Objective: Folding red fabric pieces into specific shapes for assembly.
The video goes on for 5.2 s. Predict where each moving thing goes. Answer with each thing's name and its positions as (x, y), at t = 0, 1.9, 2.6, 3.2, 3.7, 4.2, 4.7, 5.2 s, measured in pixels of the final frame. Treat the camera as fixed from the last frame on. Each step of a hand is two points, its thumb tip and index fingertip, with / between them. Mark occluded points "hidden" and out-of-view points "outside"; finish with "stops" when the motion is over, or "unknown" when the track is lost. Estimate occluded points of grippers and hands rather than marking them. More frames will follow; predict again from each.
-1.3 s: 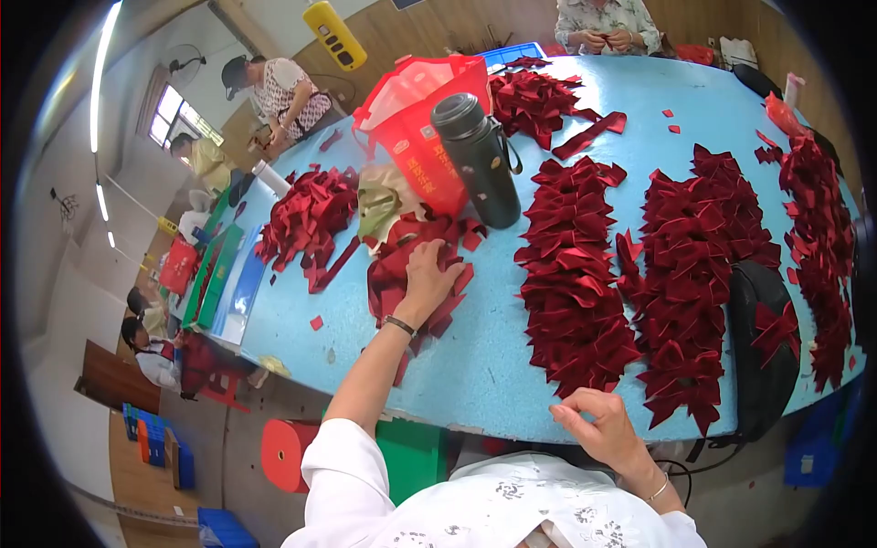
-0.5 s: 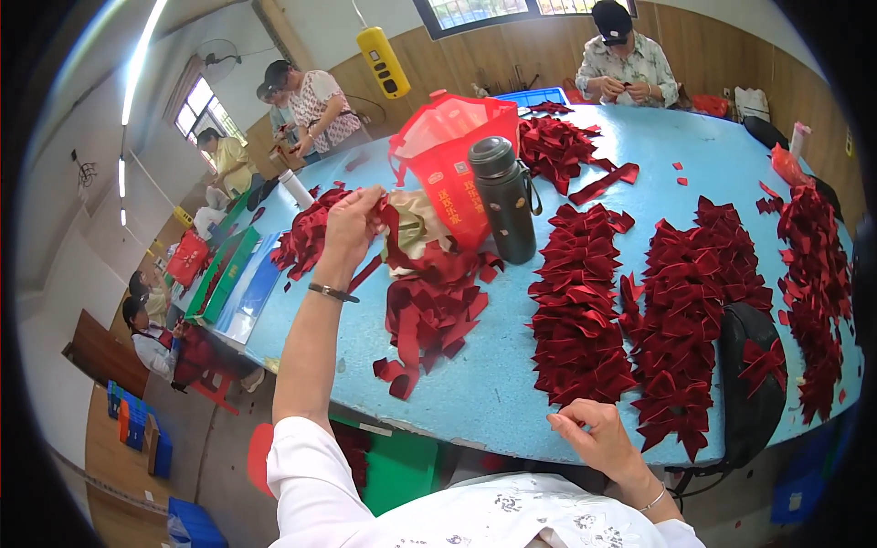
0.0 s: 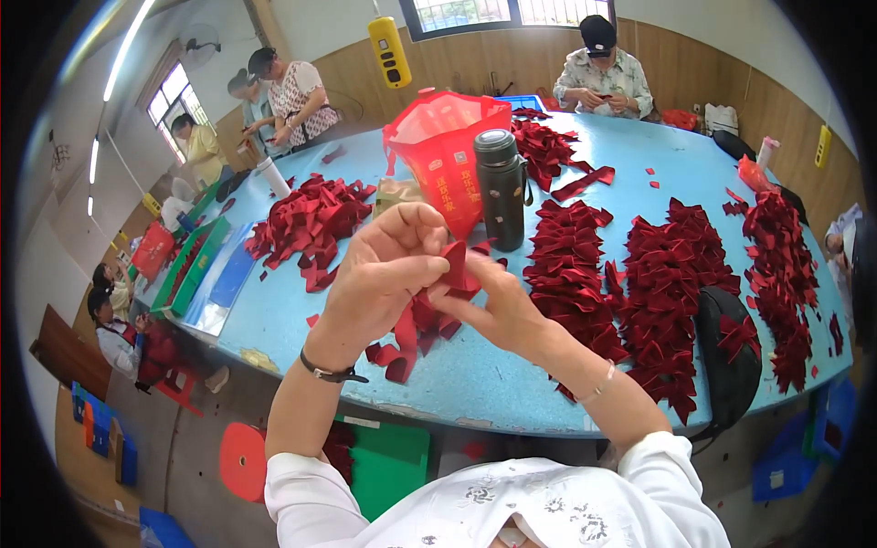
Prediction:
red velvet ribbon strip: (456, 271) (541, 397) (465, 363) (446, 338) (370, 357) (499, 366) (495, 400) (497, 381)
left hand: (430, 254)/(431, 219) (546, 416)/(543, 407) (458, 298)/(478, 302) (354, 229)/(380, 227) (272, 271)/(292, 269) (500, 366)/(519, 361) (506, 400)/(513, 402) (491, 398)/(490, 362)
right hand: (440, 296)/(442, 268) (548, 406)/(543, 389) (502, 430)/(496, 425) (489, 432)/(489, 437) (540, 445)/(537, 454) (502, 406)/(500, 369) (514, 381)/(505, 373) (512, 367)/(504, 374)

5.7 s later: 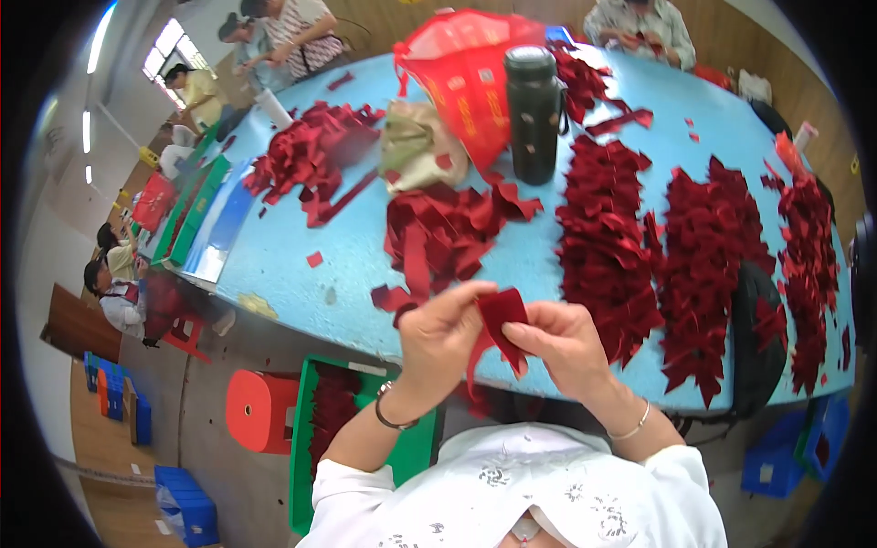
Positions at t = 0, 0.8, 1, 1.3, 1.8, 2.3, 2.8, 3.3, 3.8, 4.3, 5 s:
red velvet ribbon strip: (503, 321) (506, 325) (499, 330) (498, 339) (506, 332) (508, 329) (514, 335) (516, 359) (503, 370) (501, 391) (486, 376)
left hand: (482, 306)/(487, 285) (480, 314)/(484, 288) (481, 315)/(474, 280) (482, 318)/(474, 275) (489, 316)/(472, 268) (502, 319)/(488, 272) (493, 304)/(500, 294) (486, 339)/(494, 326) (482, 348)/(490, 339) (482, 364)/(490, 357) (489, 349)/(499, 347)
right hand: (514, 324)/(501, 325) (512, 334)/(512, 341) (513, 342)/(511, 345) (526, 317)/(513, 300) (525, 333)/(514, 318) (517, 336)/(511, 329) (517, 340)/(520, 339) (532, 353)/(535, 358) (514, 355)/(521, 340) (516, 374)/(518, 363) (514, 386)/(508, 358)

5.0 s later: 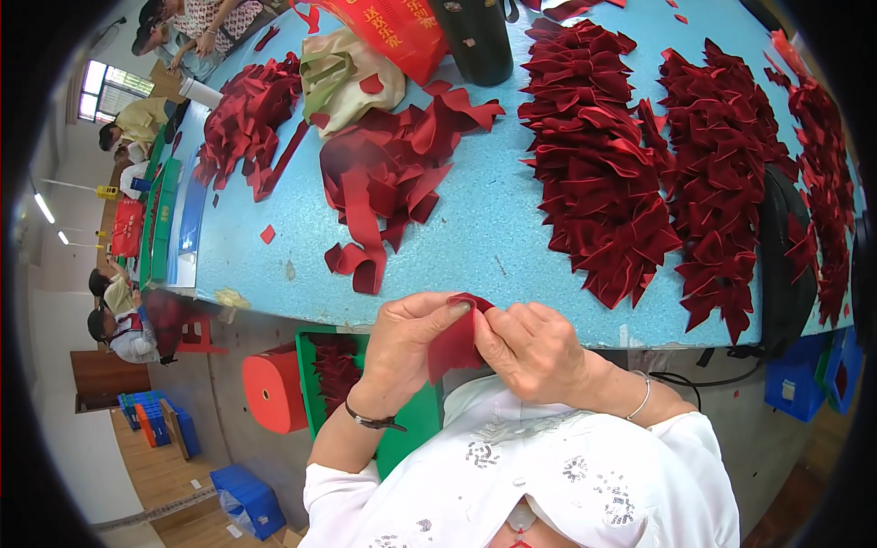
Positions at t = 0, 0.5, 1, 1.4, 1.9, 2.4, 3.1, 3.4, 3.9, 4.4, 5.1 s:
red velvet ribbon strip: (456, 340) (455, 283) (332, 404) (313, 330) (125, 388) (374, 493) (398, 376) (423, 374) (435, 355) (445, 346) (454, 316)
left hand: (454, 303)/(467, 299) (407, 243)/(428, 237) (277, 332)/(301, 309) (174, 329)/(216, 294) unknown
right hand: (496, 344)/(478, 315) (482, 360)/(467, 342) (453, 343)/(455, 330) (393, 361)/(387, 323) (471, 437)/(428, 384) (408, 428)/(353, 393) (413, 368)/(422, 349) (416, 358)/(421, 342) (425, 341)/(432, 328) (437, 319)/(441, 312) (459, 309)/(472, 296)

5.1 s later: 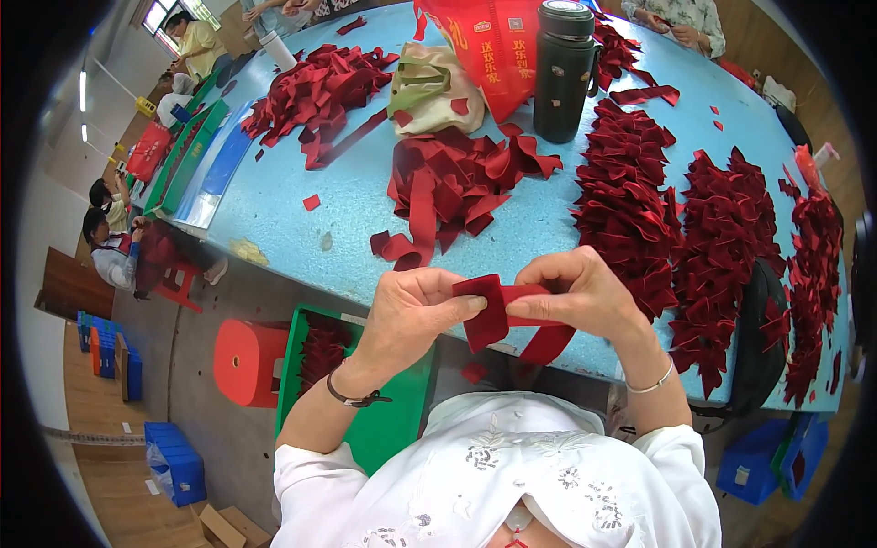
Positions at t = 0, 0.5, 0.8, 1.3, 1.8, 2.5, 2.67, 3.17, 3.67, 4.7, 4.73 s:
red velvet ribbon strip: (507, 307) (501, 288) (502, 276) (511, 280) (481, 320) (455, 305) (458, 305) (454, 311) (451, 314) (443, 327) (444, 327)
left hand: (479, 304)/(483, 292) (479, 280)/(477, 273) (488, 271)/(484, 266) (492, 276)/(489, 270) (447, 312)/(445, 304) (421, 309)/(428, 296) (416, 308)/(428, 296) (419, 326)/(429, 308) (414, 324)/(424, 309) (414, 338)/(413, 324) (416, 340)/(414, 325)
right hand: (514, 301)/(522, 296) (514, 284)/(530, 281) (508, 289)/(514, 281) (522, 291)/(526, 279) (500, 316)/(503, 311) (492, 305)/(480, 295) (495, 307)/(482, 295) (496, 319)/(482, 301) (492, 322)/(477, 303) (493, 337)/(477, 321) (492, 335)/(477, 318)

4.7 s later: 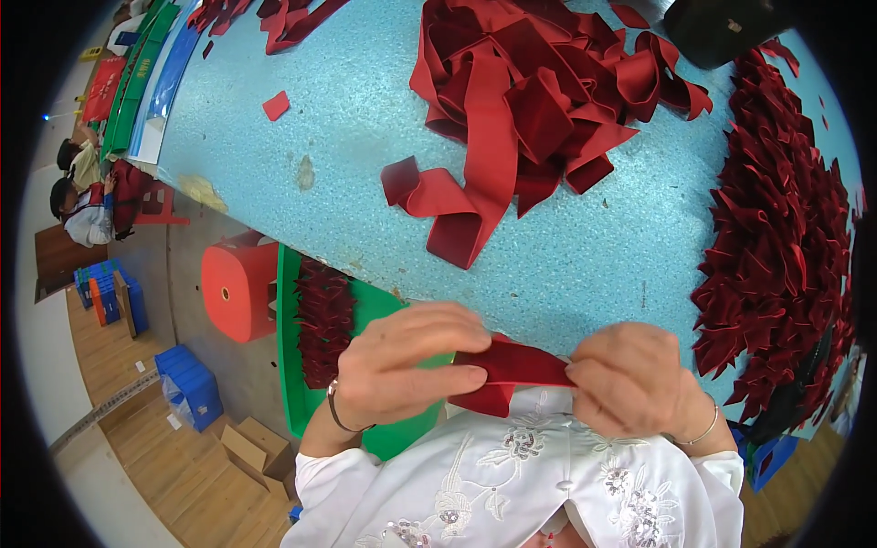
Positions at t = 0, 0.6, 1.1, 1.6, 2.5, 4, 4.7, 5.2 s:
red velvet ribbon strip: (522, 369) (536, 381) (536, 389) (517, 423) (539, 327) (542, 289) (548, 300) (543, 288)
left hand: (476, 385)/(477, 374) (473, 379)/(454, 389) (468, 384)/(456, 395) (456, 385)/(458, 382) (478, 336)/(491, 309) (429, 304)/(462, 290) (420, 311)/(446, 293) (413, 303)/(453, 286)
right hand: (585, 376)/(576, 367) (581, 376)/(583, 371) (583, 391)/(586, 382) (561, 435)/(562, 431) (567, 330)/(579, 322) (605, 295)/(597, 278) (613, 312)/(631, 311) (639, 293)/(629, 273)

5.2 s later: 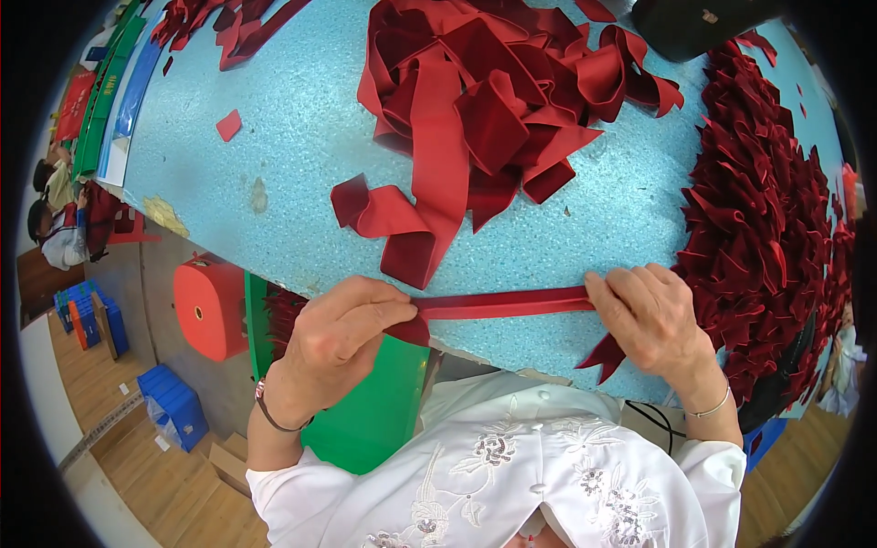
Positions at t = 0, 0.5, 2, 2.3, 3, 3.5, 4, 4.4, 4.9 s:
red velvet ribbon strip: (507, 303) (528, 297) (538, 292) (502, 297) (544, 292) (556, 291) (557, 298) (565, 294) (570, 295)
left hand: (375, 324)/(413, 306) (404, 336)/(443, 302) (404, 341)/(435, 294) (407, 336)/(443, 293) (404, 336)/(438, 294) (405, 333)/(438, 294) (403, 330)/(439, 291) (407, 328)/(446, 289) (410, 331)/(439, 294)
right hand: (609, 301)/(598, 282) (629, 297)/(614, 265) (659, 297)/(650, 272) (540, 314)/(522, 289) (584, 323)/(571, 273) (653, 312)/(645, 262) (673, 322)/(670, 269) (484, 377)/(472, 308) (484, 391)/(494, 306)

